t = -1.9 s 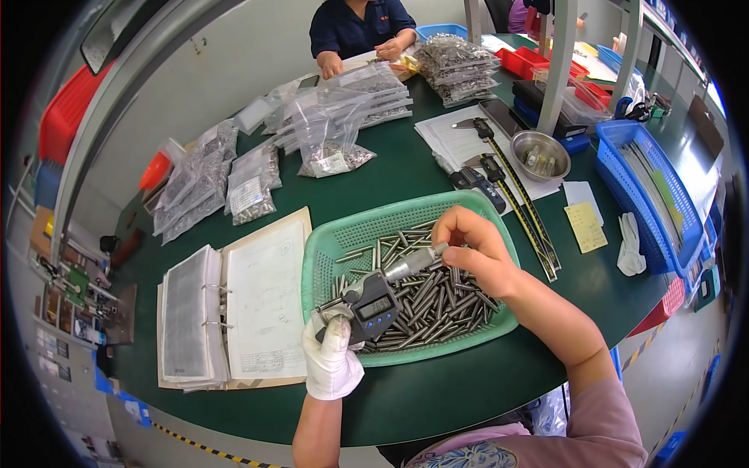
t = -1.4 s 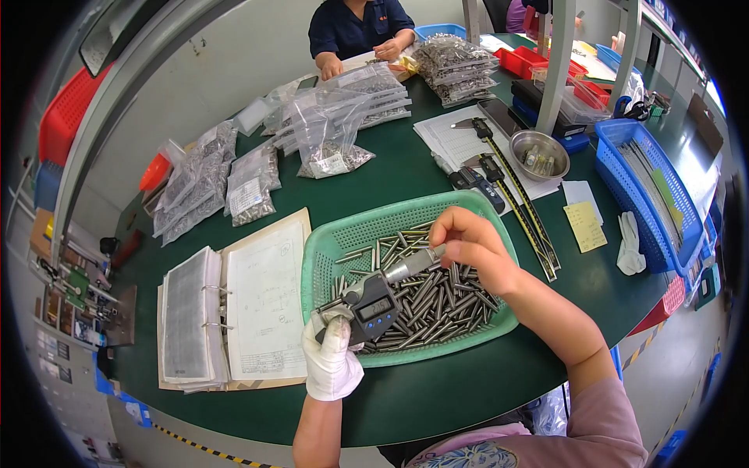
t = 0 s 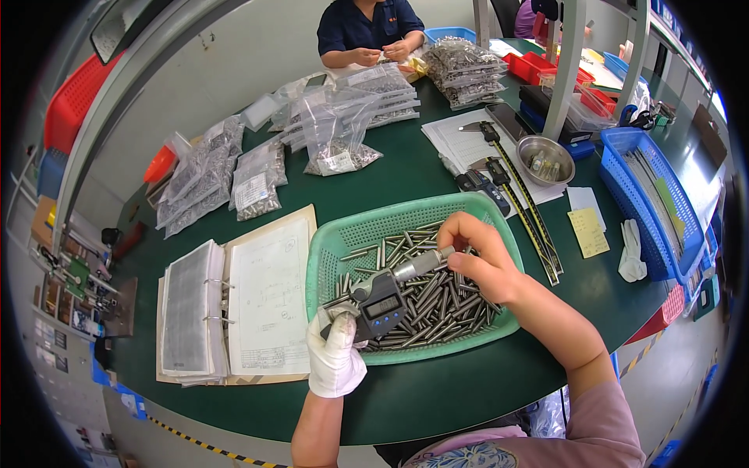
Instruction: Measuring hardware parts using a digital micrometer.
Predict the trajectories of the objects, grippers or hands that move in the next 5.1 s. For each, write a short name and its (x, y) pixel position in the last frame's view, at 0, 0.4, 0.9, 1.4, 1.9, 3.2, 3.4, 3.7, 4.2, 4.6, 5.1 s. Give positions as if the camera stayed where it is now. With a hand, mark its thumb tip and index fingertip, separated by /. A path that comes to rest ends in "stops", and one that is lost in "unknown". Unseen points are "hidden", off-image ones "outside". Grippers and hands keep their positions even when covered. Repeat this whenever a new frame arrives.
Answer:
right hand: (449, 252)/(449, 253) (443, 267)/(442, 256) (398, 325)/(387, 313) (409, 300)/(404, 280) (434, 266)/(426, 250) (430, 267)/(426, 267) (435, 279)/(430, 258) (436, 275)/(435, 267) (403, 347)/(394, 324) (433, 262)/(431, 258) (431, 263)/(432, 272)

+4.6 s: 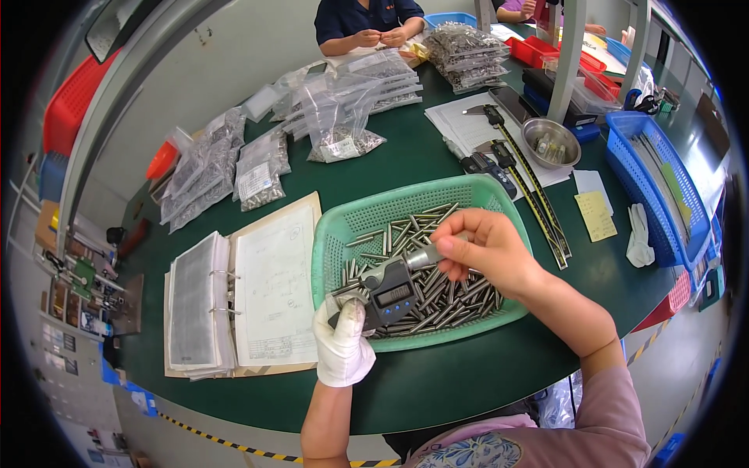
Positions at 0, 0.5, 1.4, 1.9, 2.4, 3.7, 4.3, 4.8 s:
right hand: (441, 245)/(438, 241) (439, 246)/(440, 255) (432, 310)/(415, 303) (429, 312)/(410, 307) (442, 269)/(440, 263) (425, 314)/(409, 308) (445, 274)/(436, 254) (444, 272)/(446, 258)

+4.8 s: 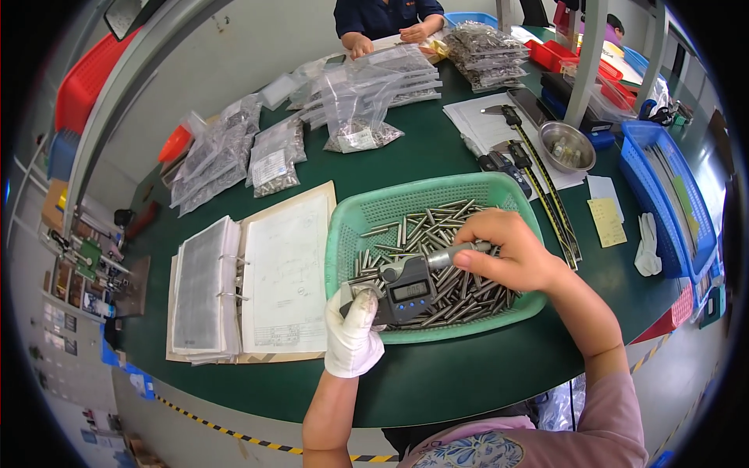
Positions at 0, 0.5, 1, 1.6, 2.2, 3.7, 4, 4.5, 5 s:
right hand: (459, 266)/(462, 253) (459, 289)/(463, 280) (468, 258)/(458, 239) (462, 253)/(460, 246) (442, 307)/(420, 304) (456, 265)/(454, 237) (449, 308)/(432, 305) (452, 285)/(440, 270) (461, 268)/(458, 245)

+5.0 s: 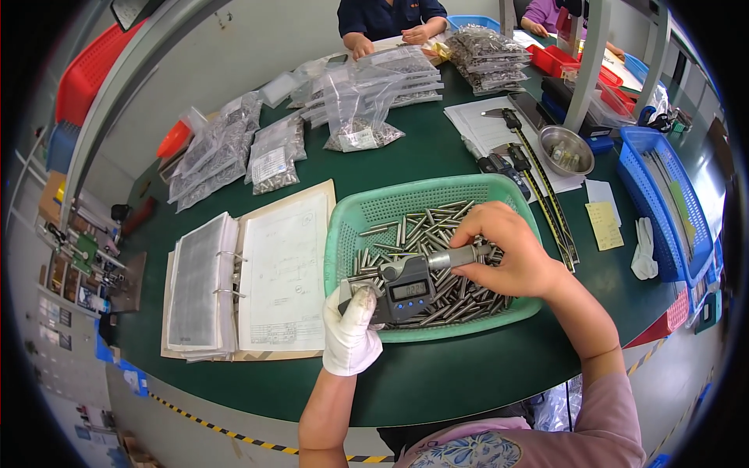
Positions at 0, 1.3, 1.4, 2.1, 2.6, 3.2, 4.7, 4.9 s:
left hand: (365, 291)/(374, 287) (370, 291)/(378, 291) (370, 290)/(377, 290) (366, 291)/(374, 289) (366, 290)/(378, 285) (366, 291)/(375, 288) (363, 289)/(372, 290) (374, 278)/(384, 279)
right hand: (461, 268)/(459, 245) (461, 272)/(459, 252) (461, 272)/(459, 251) (457, 272)/(457, 257) (437, 315)/(420, 306) (460, 269)/(458, 251) (461, 245)/(442, 265) (461, 265)/(459, 247)

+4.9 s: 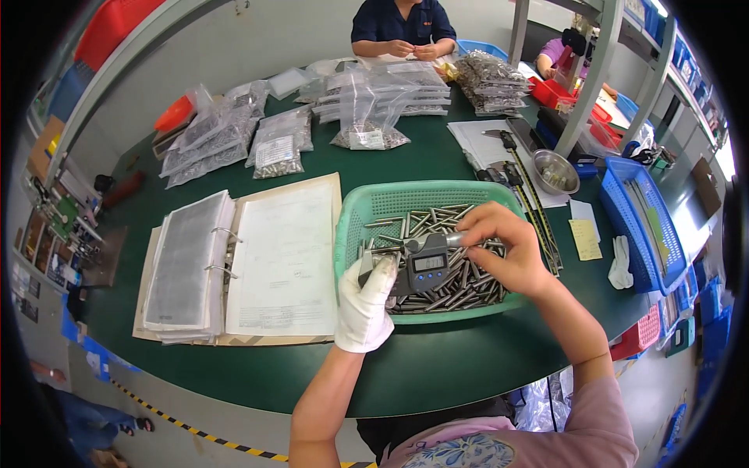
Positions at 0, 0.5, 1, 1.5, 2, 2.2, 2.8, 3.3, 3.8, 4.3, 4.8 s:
digital micrometer: (427, 255) (422, 250) (427, 248) (424, 235) (504, 195) (500, 199) (491, 205) (486, 221) (486, 227) stops
steel pin: hidden hidden hidden hidden hidden hidden hidden (435, 255) (438, 266) stops
left hand: (387, 262)/(394, 264) (383, 259)/(390, 260) (389, 253)/(400, 258) (383, 248)/(395, 250) (467, 250)/(459, 240) (444, 266)/(433, 253) (427, 252)/(423, 245) (433, 261)/(439, 251) (438, 274)/(443, 260) stops
right hand: (470, 253)/(470, 237) (481, 219)/(493, 240) (504, 217)/(504, 199) (479, 239)/(464, 214) (516, 187)/(500, 151) (500, 181)/(489, 157) (508, 159)/(464, 184) (499, 173)/(463, 214) (500, 181)/(466, 217) (499, 182)/(464, 222) (500, 181)/(462, 223)

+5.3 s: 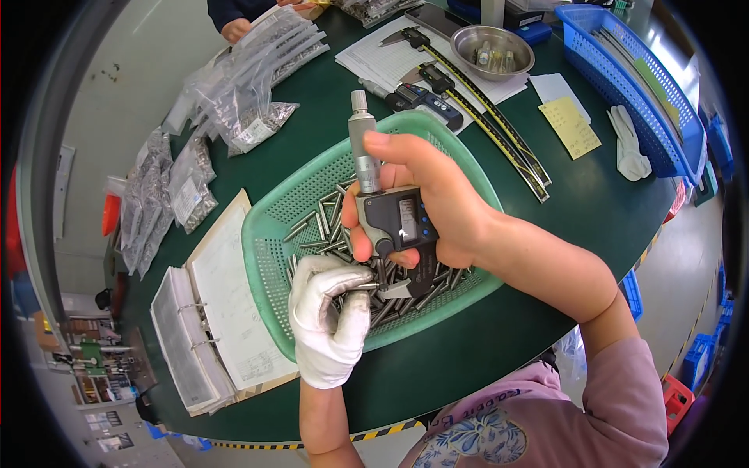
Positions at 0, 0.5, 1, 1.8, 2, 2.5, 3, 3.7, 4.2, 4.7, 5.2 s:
digital micrometer: (390, 218) (388, 219) (386, 222) (382, 220) (385, 219) (382, 219) (383, 218) (381, 218) (377, 223) (377, 212) (386, 168)
steel pin: (359, 287) (360, 287) (357, 289) (343, 285) (345, 286) (345, 288) (345, 285) (344, 285) (342, 288) hidden hidden
left hand: (362, 294)/(361, 276) (363, 295)/(364, 277) (362, 299)/(361, 278) (349, 287)/(338, 274) (353, 292)/(341, 274) (357, 293)/(346, 274) (353, 286)/(343, 264) (351, 290)/(335, 258) (346, 292)/(334, 261) (348, 289)/(333, 261) (369, 282)/(357, 267)
right hand: (382, 122)/(352, 224) (379, 137)/(350, 223) (374, 137)/(346, 225) (378, 135)/(345, 221) (378, 139)/(346, 217) (365, 144)/(345, 221) (377, 145)/(343, 220) (370, 143)/(342, 220) (368, 155)/(341, 223) (367, 133)/(338, 215) (398, 110)/(347, 131)

